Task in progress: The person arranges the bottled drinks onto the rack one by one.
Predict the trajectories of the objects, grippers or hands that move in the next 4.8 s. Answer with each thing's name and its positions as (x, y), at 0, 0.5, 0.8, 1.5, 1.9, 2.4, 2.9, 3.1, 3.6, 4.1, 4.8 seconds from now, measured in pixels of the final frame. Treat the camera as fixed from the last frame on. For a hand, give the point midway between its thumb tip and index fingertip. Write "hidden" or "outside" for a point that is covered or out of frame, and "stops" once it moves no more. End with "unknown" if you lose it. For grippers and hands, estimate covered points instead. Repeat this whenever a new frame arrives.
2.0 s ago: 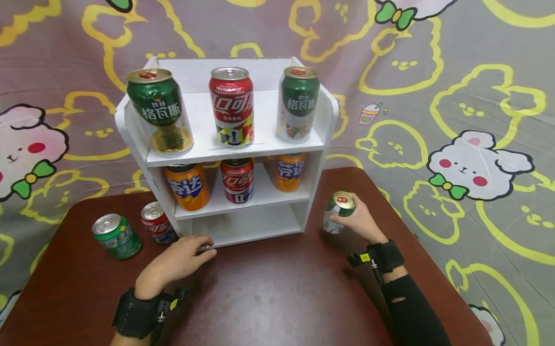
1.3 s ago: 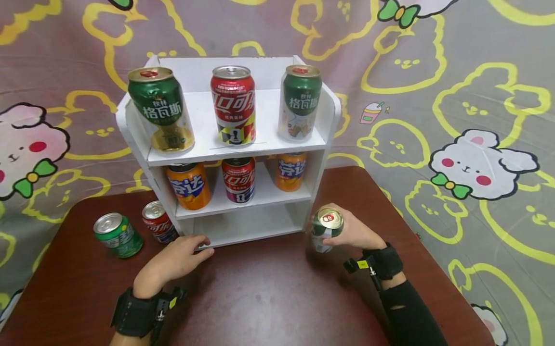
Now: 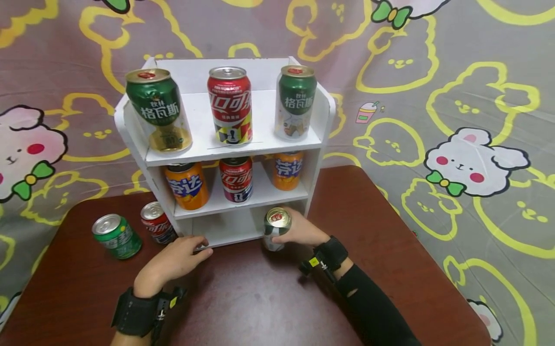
green and white kvass can: (276, 229) (268, 224) (266, 223) (263, 220) (258, 219) (251, 219) (243, 221) (240, 221) (235, 222) (234, 221) (228, 221)
right hand: (271, 227) (262, 223) (259, 218) (256, 214) (253, 219) (245, 224) (237, 226) (235, 227) (230, 228) (229, 227) (223, 226)

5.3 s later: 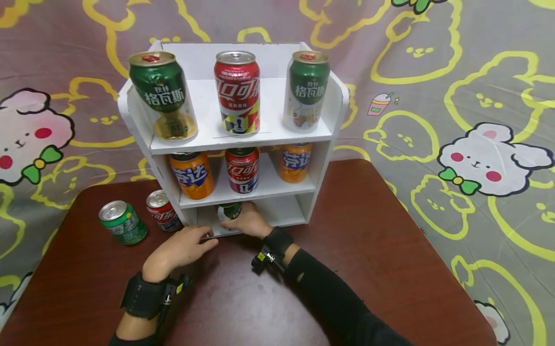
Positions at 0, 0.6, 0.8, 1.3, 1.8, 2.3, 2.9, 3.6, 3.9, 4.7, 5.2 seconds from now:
green and white kvass can: (230, 212) (227, 213) (226, 213) (226, 213) (224, 214) (223, 214) (222, 214) (218, 215) (218, 214) (212, 216) (208, 217)
right hand: (224, 214) (222, 211) (221, 210) (222, 213) (223, 212) (220, 211) (217, 212) (215, 210) (216, 214) (209, 217) (208, 216)

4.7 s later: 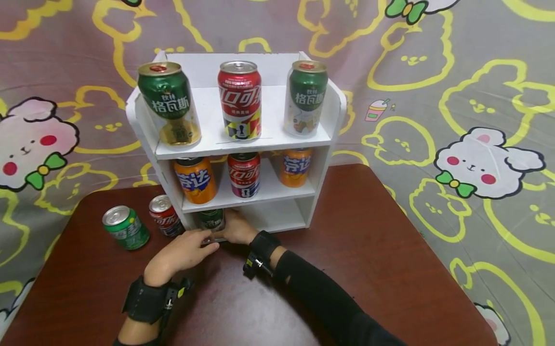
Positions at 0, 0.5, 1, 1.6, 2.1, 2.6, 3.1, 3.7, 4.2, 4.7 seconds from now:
left hand: (218, 243) (217, 242) (215, 241) (216, 243) (198, 251) (140, 232) (113, 220) (123, 223) (125, 221) (121, 225)
right hand: (210, 221) (210, 220) (243, 223) (281, 236) (298, 238) (301, 238) (306, 240) (309, 242) stops

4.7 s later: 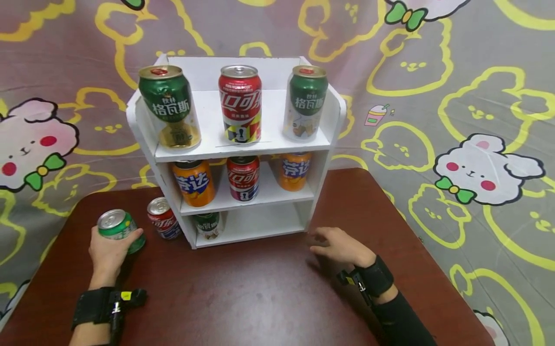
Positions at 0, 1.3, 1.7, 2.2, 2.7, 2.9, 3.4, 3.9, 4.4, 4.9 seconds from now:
green Sprite can: (121, 232) (146, 245) (164, 253) (204, 252) (236, 246) (242, 242) (249, 236) (250, 229) (246, 224) (245, 222)
left hand: (119, 226) (150, 239) (172, 249) (212, 250) (241, 244) (248, 241) (252, 233) (250, 224) (247, 218) (246, 215)
right hand: (310, 244) (314, 244) (316, 244) (317, 244) (318, 243) (320, 244) (322, 244) (322, 243) stops

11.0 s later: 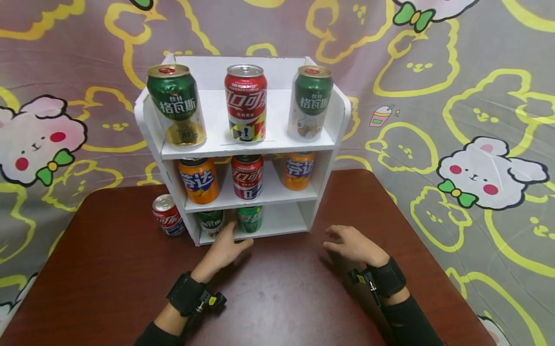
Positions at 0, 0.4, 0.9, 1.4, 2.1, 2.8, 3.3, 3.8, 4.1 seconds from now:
left hand: (244, 230) (230, 255) (189, 254) (158, 219) (165, 203) (163, 199) (166, 203) stops

